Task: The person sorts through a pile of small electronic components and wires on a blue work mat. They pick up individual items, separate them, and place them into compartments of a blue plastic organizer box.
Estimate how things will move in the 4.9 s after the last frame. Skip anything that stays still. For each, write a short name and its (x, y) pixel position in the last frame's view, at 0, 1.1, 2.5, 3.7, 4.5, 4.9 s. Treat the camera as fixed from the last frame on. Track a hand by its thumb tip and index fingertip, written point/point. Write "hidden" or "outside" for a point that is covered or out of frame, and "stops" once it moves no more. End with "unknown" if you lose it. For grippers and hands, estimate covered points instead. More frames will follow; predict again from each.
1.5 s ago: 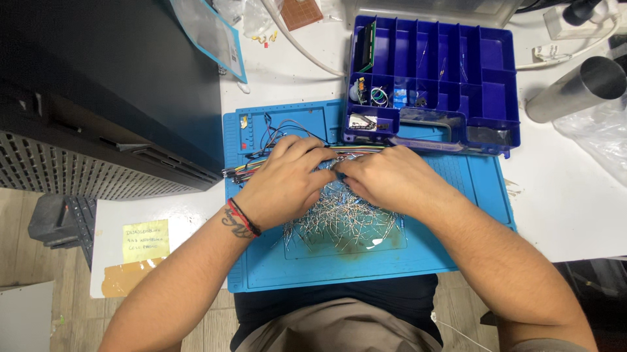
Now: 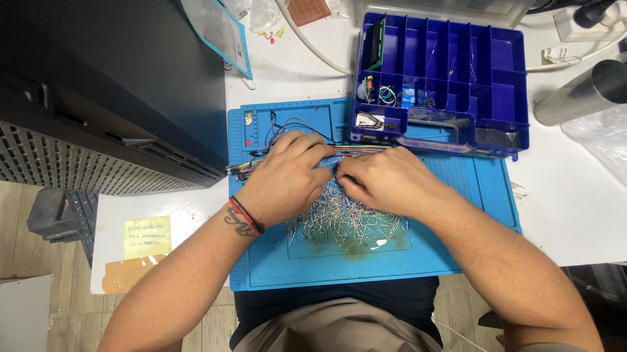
left hand: (318, 181)/(326, 176) (320, 176)/(324, 174) (318, 176)/(322, 172) (319, 176)/(323, 176) (283, 135)/(314, 131) (278, 132)/(309, 130)
right hand: (344, 178)/(343, 174) (345, 175)/(350, 178) (346, 176)/(344, 171) (460, 69)/(449, 62) (319, 209)/(321, 192) (314, 198)/(309, 196)

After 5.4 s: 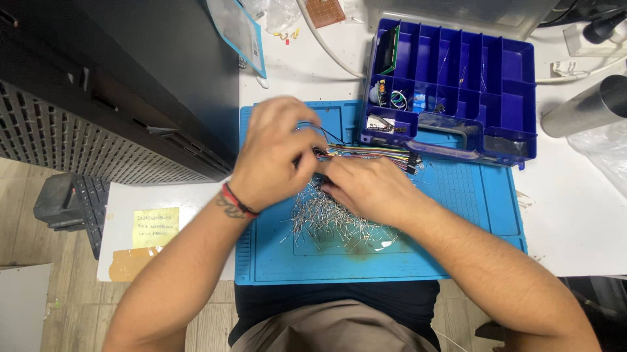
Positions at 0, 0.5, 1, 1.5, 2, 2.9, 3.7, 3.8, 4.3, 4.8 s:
small resistor with thin leads: hidden hidden (332, 166) (337, 164) (341, 161) (342, 161) (447, 71) (474, 64) hidden hidden
left hand: (306, 145)/(323, 151) (309, 163)/(302, 171) (310, 160)/(301, 168) (331, 161)/(319, 166) (338, 161)/(330, 163) (336, 157)/(343, 150) (341, 153)/(340, 151) (340, 154)/(341, 152) (341, 156)/(343, 150) (347, 162)/(351, 155)
right hand: (326, 188)/(325, 176) (336, 172)/(340, 172) (344, 169)/(345, 170) (346, 164)/(347, 162) (348, 162)/(348, 156) (352, 159)/(353, 159) (464, 79)/(460, 73) (483, 73)/(489, 73) (415, 108)/(424, 107) (367, 146)/(368, 142)

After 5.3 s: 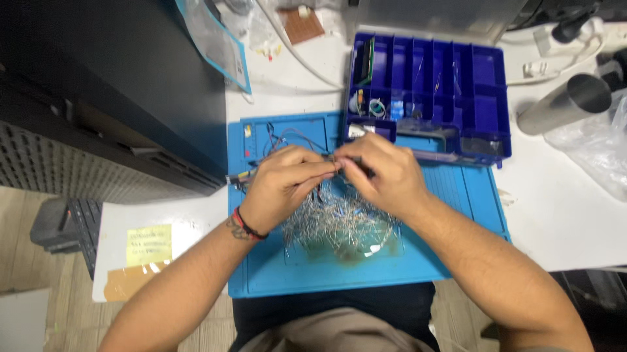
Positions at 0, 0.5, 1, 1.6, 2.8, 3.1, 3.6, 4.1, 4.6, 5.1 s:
short thin bent wire: (336, 162) (328, 166) (334, 167) (330, 166) (343, 168) (335, 173) (335, 167) (329, 163) (325, 162) (371, 107)
left hand: (328, 172)/(338, 167) (327, 167)/(325, 163) (327, 165)/(329, 161) (325, 167)/(329, 169) (337, 181)/(337, 172) (330, 178)/(330, 161) (328, 171)/(333, 168) (322, 167)/(328, 162) (320, 163)/(323, 157) (319, 161)/(325, 153)
right hand: (340, 157)/(335, 156) (333, 172)/(331, 169) (340, 169)/(343, 157) (337, 166)/(333, 148) (349, 161)/(351, 149) (340, 172)/(338, 165) (339, 165)/(336, 163) (339, 161)/(334, 159) (333, 166)/(330, 161) (385, 109)/(378, 111)

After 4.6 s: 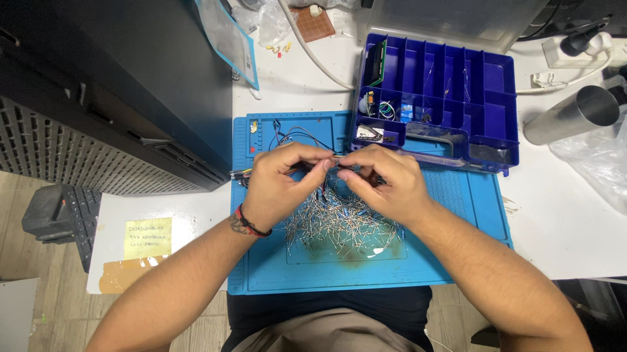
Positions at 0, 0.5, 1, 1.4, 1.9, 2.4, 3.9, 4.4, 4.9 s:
short thin bent wire: (335, 161) (384, 109) (390, 103) (387, 109) stops
left hand: (329, 162)/(333, 157) (329, 160)/(336, 152) (329, 160)/(334, 154) (327, 157)/(332, 154) (308, 150)/(325, 142) (284, 146)/(312, 144) (304, 157)/(320, 159) (305, 158)/(320, 160) (323, 179)/(334, 159)
right hand: (342, 166)/(340, 161) (397, 111)/(390, 112) (409, 107)/(390, 96) (402, 124)/(388, 93) (400, 128)/(387, 89) (374, 144)/(363, 127) (334, 179)/(337, 175) (338, 183)/(334, 177) (348, 164)/(348, 163)

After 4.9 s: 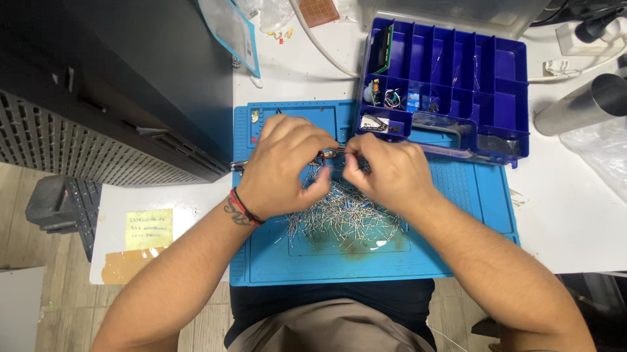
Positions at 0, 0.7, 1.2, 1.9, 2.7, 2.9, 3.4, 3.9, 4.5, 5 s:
small resistor with thin leads: (342, 154) (343, 159) (342, 162) stops
left hand: (325, 170)/(337, 149) (337, 159)/(340, 155) (339, 161)/(343, 161) (339, 159)/(344, 158) (340, 161)/(345, 161) (339, 161)/(341, 163) (341, 164)/(346, 161) (336, 160)/(339, 159) (339, 164)/(339, 166) (335, 160)/(337, 162)
right hand: (351, 154)/(351, 153) (350, 155)/(351, 156) (343, 160)/(344, 160) (345, 156)/(342, 160) (346, 160)/(344, 158) (348, 160)/(350, 158) (347, 160)/(348, 163) (346, 155)/(346, 158) (346, 162)/(346, 167) (352, 161)/(355, 164)

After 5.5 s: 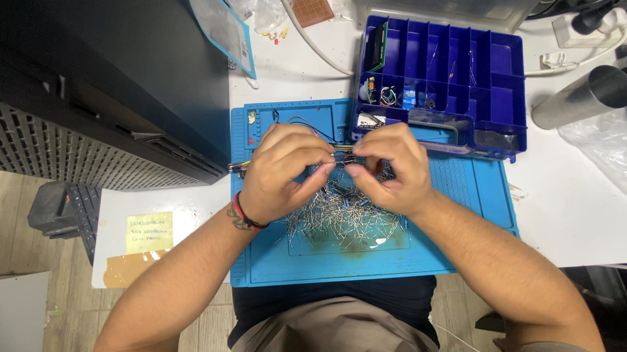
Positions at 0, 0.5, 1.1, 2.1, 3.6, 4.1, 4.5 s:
left hand: (332, 160)/(332, 162) (336, 164)/(338, 163) (332, 159)/(336, 158) (328, 151)/(330, 149) (327, 148)/(325, 148) (326, 148)/(326, 147) (338, 208)/(345, 186)
right hand: (350, 162)/(356, 152) (345, 161)/(347, 164) (351, 155)/(352, 159) (354, 159)/(357, 158) (483, 80)/(493, 12) (506, 57)/(524, 9) (401, 123)/(381, 111)

